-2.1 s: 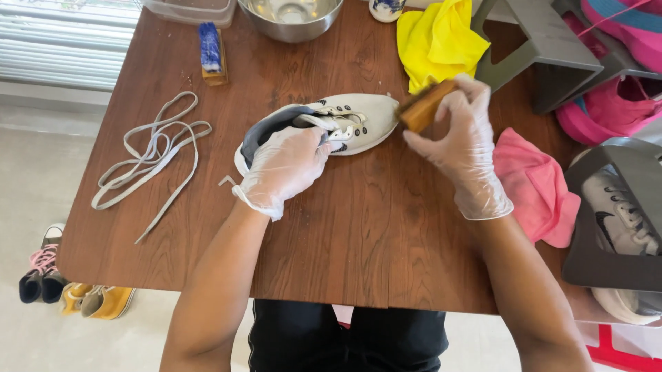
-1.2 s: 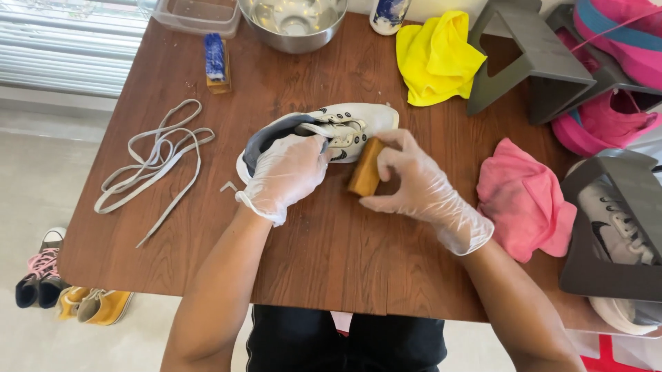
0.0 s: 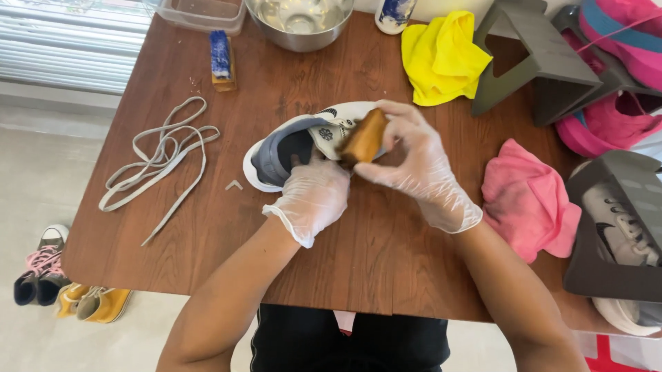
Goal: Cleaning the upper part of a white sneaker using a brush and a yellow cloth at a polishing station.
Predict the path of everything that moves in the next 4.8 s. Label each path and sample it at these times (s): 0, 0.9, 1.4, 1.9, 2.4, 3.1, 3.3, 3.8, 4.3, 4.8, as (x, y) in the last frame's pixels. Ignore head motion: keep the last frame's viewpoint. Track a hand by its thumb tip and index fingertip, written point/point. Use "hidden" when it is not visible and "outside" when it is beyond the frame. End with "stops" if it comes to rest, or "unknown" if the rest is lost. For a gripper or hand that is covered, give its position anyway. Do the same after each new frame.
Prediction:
wooden brush with brown bristles: (364, 137) (417, 128) (402, 142) (396, 136) (414, 122) (346, 152) (392, 109) (367, 127) (404, 103) (415, 101)
left hand: (338, 195)/(344, 170) (347, 147)/(336, 153) (344, 149)/(334, 152) (346, 144)/(332, 150) (350, 144)/(333, 153) (327, 129)/(311, 146) (329, 129)/(312, 147) (333, 129)/(314, 149) (332, 129)/(311, 147) (336, 145)/(312, 163)
right hand: (352, 168)/(388, 151) (397, 157)/(436, 152) (381, 170)/(417, 163) (377, 161)/(416, 158) (395, 142)/(428, 148) (328, 181)/(368, 175) (373, 131)/(407, 140) (347, 152)/(386, 155) (385, 124)/(418, 129) (399, 126)/(432, 127)

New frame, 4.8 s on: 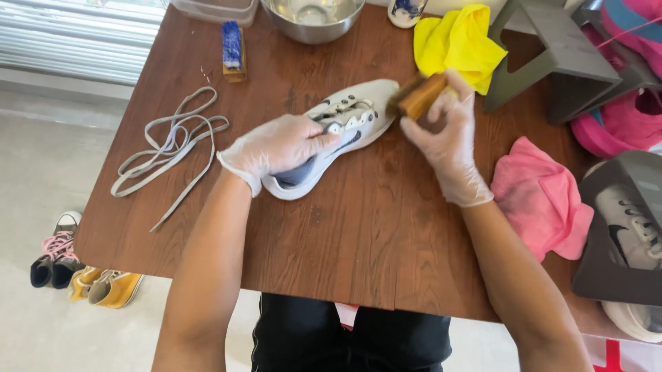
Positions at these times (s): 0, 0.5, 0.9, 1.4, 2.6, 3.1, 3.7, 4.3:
white sneaker with black swoosh: (331, 133) (333, 139) (335, 146) (334, 139) (333, 156) (329, 157) (325, 148) (321, 144)
wooden brush with brown bristles: (420, 96) (422, 101) (430, 107) (439, 107) (379, 84) (359, 97) (380, 110) (359, 102)
left hand: (339, 139)/(316, 157) (339, 145)/(306, 162) (339, 159)/(318, 170) (355, 180)/(341, 184) (345, 196)/(355, 189) (350, 197)/(350, 205) (359, 195)/(344, 195) (342, 190)/(335, 167)
right hand: (404, 121)/(437, 122) (406, 126)/(436, 129) (407, 133)/(450, 139) (418, 130)/(461, 134) (365, 99)/(379, 64) (349, 117)/(358, 80) (373, 126)/(366, 102) (366, 120)/(346, 78)

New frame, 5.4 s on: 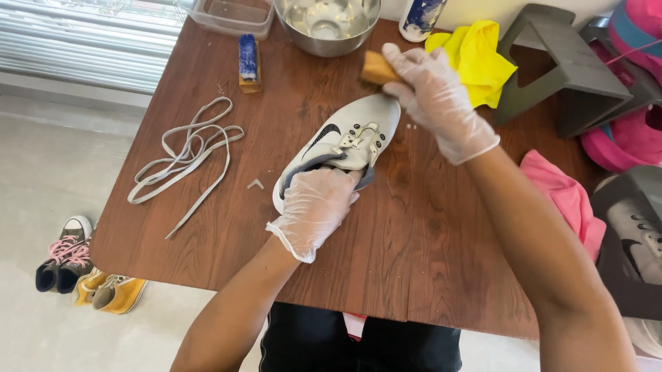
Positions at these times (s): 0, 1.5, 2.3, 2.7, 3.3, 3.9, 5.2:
wooden brush with brown bristles: (383, 70) (398, 90) (372, 107) (387, 124) (390, 135) (357, 178) (406, 118)
left hand: (349, 190)/(358, 161) (358, 195)/(348, 192) (353, 180)/(342, 175) (354, 171)/(346, 156) (351, 159)/(334, 167) (352, 156)/(336, 166) (351, 156)/(341, 172)
right hand: (388, 89)/(385, 42) (401, 109)/(409, 76) (379, 126)/(378, 96) (389, 143)/(389, 104) (378, 156)/(397, 124) (342, 208)/(359, 172) (399, 130)/(423, 117)

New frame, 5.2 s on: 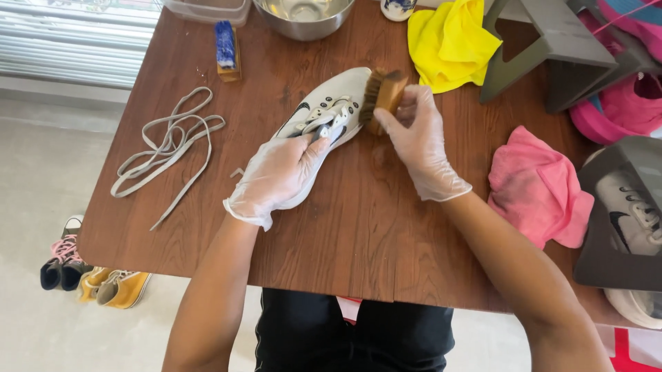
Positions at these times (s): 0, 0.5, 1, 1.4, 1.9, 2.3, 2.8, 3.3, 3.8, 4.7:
wooden brush with brown bristles: (384, 99) (345, 154) (368, 71) (356, 64) (337, 79) (337, 80) (344, 101) (346, 93) (345, 71) (336, 82)
left hand: (325, 138)/(319, 157) (321, 141)/(313, 164) (336, 154)/(315, 166) (341, 157)/(320, 167) (343, 159)/(325, 157) (344, 155)/(326, 158) (346, 158)/(326, 159) (344, 163)/(321, 169) (342, 161)/(335, 135) (348, 174)/(331, 171)
right hand: (377, 112)/(400, 97) (337, 177)/(352, 146) (372, 87)/(378, 49) (363, 75)/(368, 42) (347, 90)/(345, 56) (347, 96)/(345, 74) (357, 95)/(345, 85) (353, 110)/(350, 70) (351, 92)/(358, 51) (344, 100)/(342, 72)

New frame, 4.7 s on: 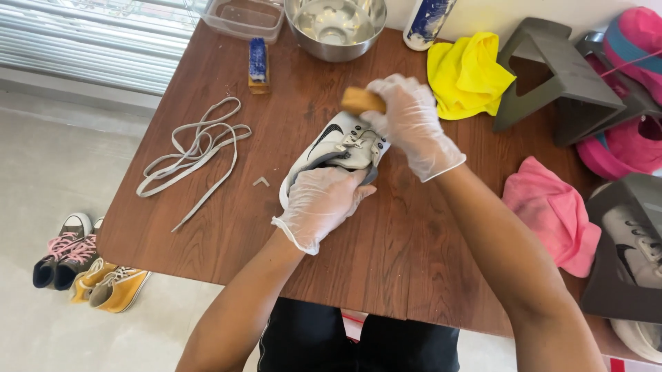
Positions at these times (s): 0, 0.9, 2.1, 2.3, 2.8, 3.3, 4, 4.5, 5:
white sneaker with black swoosh: (337, 151) (333, 155) (340, 152) (340, 149) (344, 144) (346, 145) (345, 148) (346, 149) (351, 153)
wooden brush with brown bristles: (363, 101) (341, 96) (382, 82) (382, 108) (410, 103) (391, 136) (378, 154) (408, 131) (408, 101)
left hand: (373, 189)/(354, 186) (371, 193)/(358, 177) (369, 187)/(360, 176) (367, 179)/(352, 176) (356, 158)/(341, 164) (357, 152)/(342, 165) (354, 151)/(343, 166) (356, 154)/(343, 169) (359, 164)/(343, 178)
right hand: (368, 119)/(370, 93) (342, 107)/(359, 87) (379, 92)/(395, 81) (384, 118)/(382, 94) (405, 122)/(421, 89) (381, 152)/(398, 123) (382, 157)/(378, 143) (409, 142)/(415, 120) (411, 122)/(418, 89)

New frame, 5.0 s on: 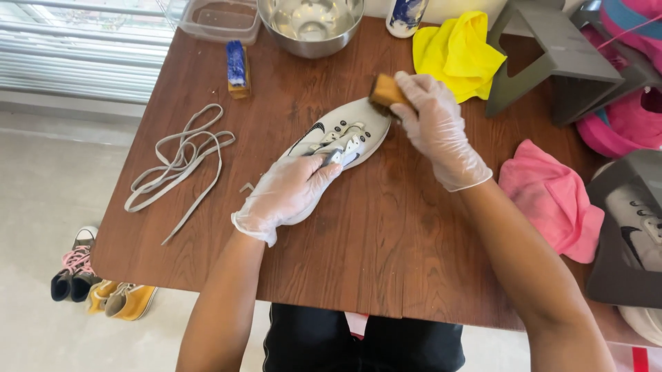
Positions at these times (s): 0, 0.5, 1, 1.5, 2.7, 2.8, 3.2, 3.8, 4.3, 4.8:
white sneaker with black swoosh: (331, 152) (323, 157) (318, 159) (327, 154) (325, 154) (322, 154) (324, 156) (329, 155) (338, 143) (343, 148)
wooden brush with brown bristles: (390, 93) (310, 132) (284, 133) (364, 90) (321, 81) (297, 90) (273, 95) stops
yellow cloth: (457, 56) (457, 56) (457, 56) (457, 56) (457, 56) (457, 56) (457, 56) (445, 57) (453, 60) (396, 94)
left hand: (338, 164)/(327, 178) (338, 167)/(326, 179) (350, 181)/(344, 157) (351, 187)/(341, 169) (350, 184)/(337, 176) (349, 184)/(338, 177) (347, 184)/(337, 183) (351, 190)/(324, 185) (347, 149)/(324, 169) (352, 139)/(348, 161)
right hand: (396, 114)/(399, 79) (320, 129)/(305, 115) (293, 130)/(279, 119) (367, 93)/(375, 69) (332, 96)/(331, 66) (308, 109)/(300, 75) (290, 99)/(269, 51) (423, 81)/(454, 35) (461, 77)/(456, 53) (387, 126)/(393, 82)

